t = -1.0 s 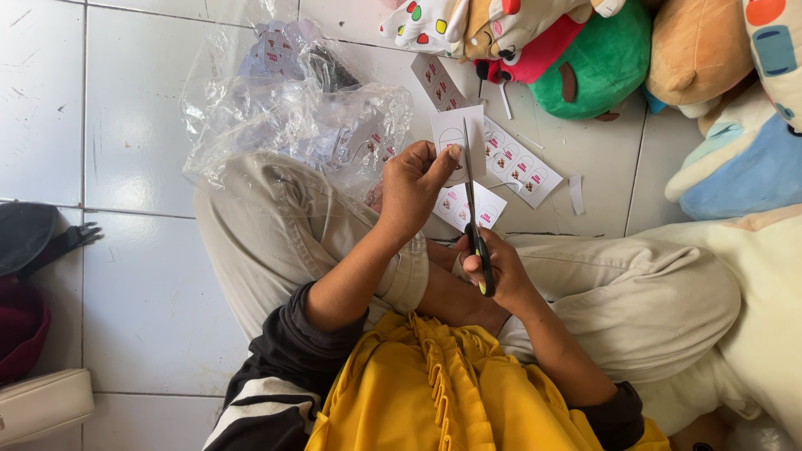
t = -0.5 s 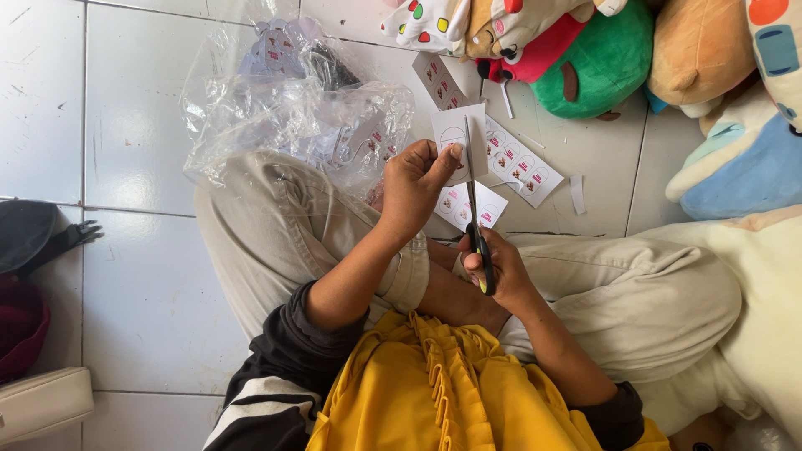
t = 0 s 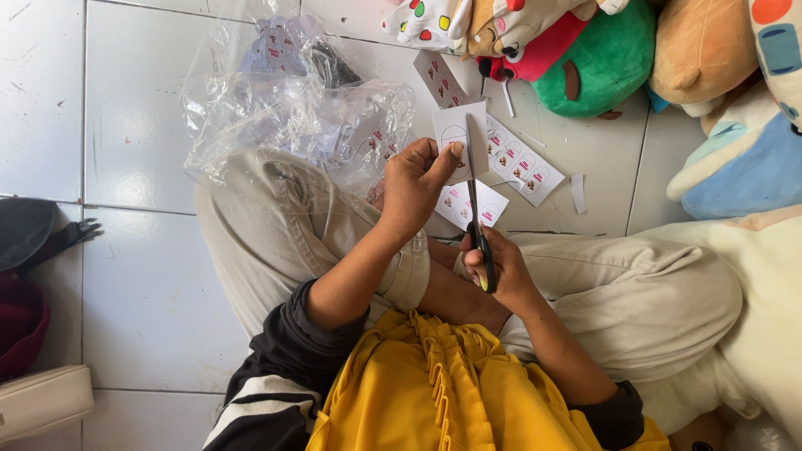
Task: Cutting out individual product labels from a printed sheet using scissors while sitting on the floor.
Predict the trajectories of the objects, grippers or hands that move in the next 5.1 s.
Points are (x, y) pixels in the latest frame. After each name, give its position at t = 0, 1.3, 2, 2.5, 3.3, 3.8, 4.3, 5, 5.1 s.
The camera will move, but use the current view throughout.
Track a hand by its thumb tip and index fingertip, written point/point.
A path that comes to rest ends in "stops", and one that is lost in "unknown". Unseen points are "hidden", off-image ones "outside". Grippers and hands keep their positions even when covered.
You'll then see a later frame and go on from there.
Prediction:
small white label sheet piece: (459, 140) (453, 143) (478, 172) stops
left hand: (451, 147)/(451, 160) (448, 140)/(448, 155) (471, 171)/(466, 182) (472, 175)/(466, 186) (474, 175)/(466, 186) (465, 175)/(457, 185) (466, 177)/(457, 187) (467, 174)/(462, 181) (471, 171)/(467, 175)
right hand: (468, 255)/(463, 248) (464, 252)/(459, 252) (486, 261)/(460, 239) (487, 266)/(463, 244) (485, 261)/(467, 245) (487, 262)/(473, 247) (487, 267)/(478, 253) (485, 260)/(478, 248) (480, 257)/(473, 246)

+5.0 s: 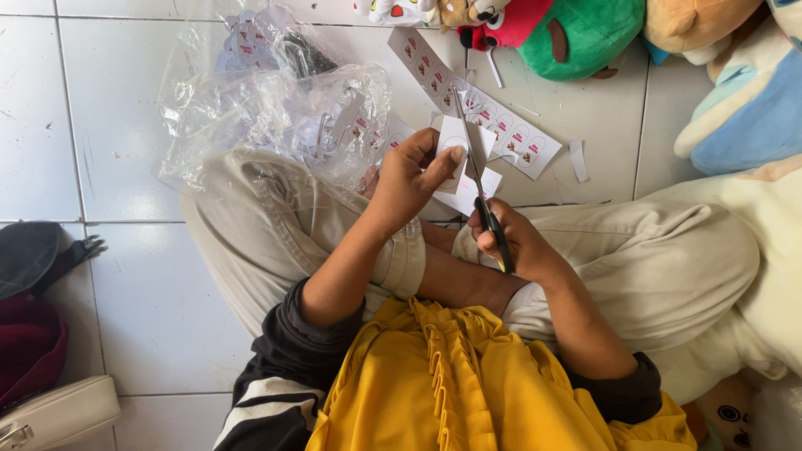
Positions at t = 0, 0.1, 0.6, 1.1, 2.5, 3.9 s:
small white label sheet piece: (460, 150) (459, 149) (463, 153) (460, 156) (454, 159) (450, 166)
left hand: (452, 151)/(449, 159) (455, 148)/(453, 153) (455, 152)/(453, 154) (451, 157)/(447, 159) (444, 159)/(440, 162) (447, 169)/(443, 170)

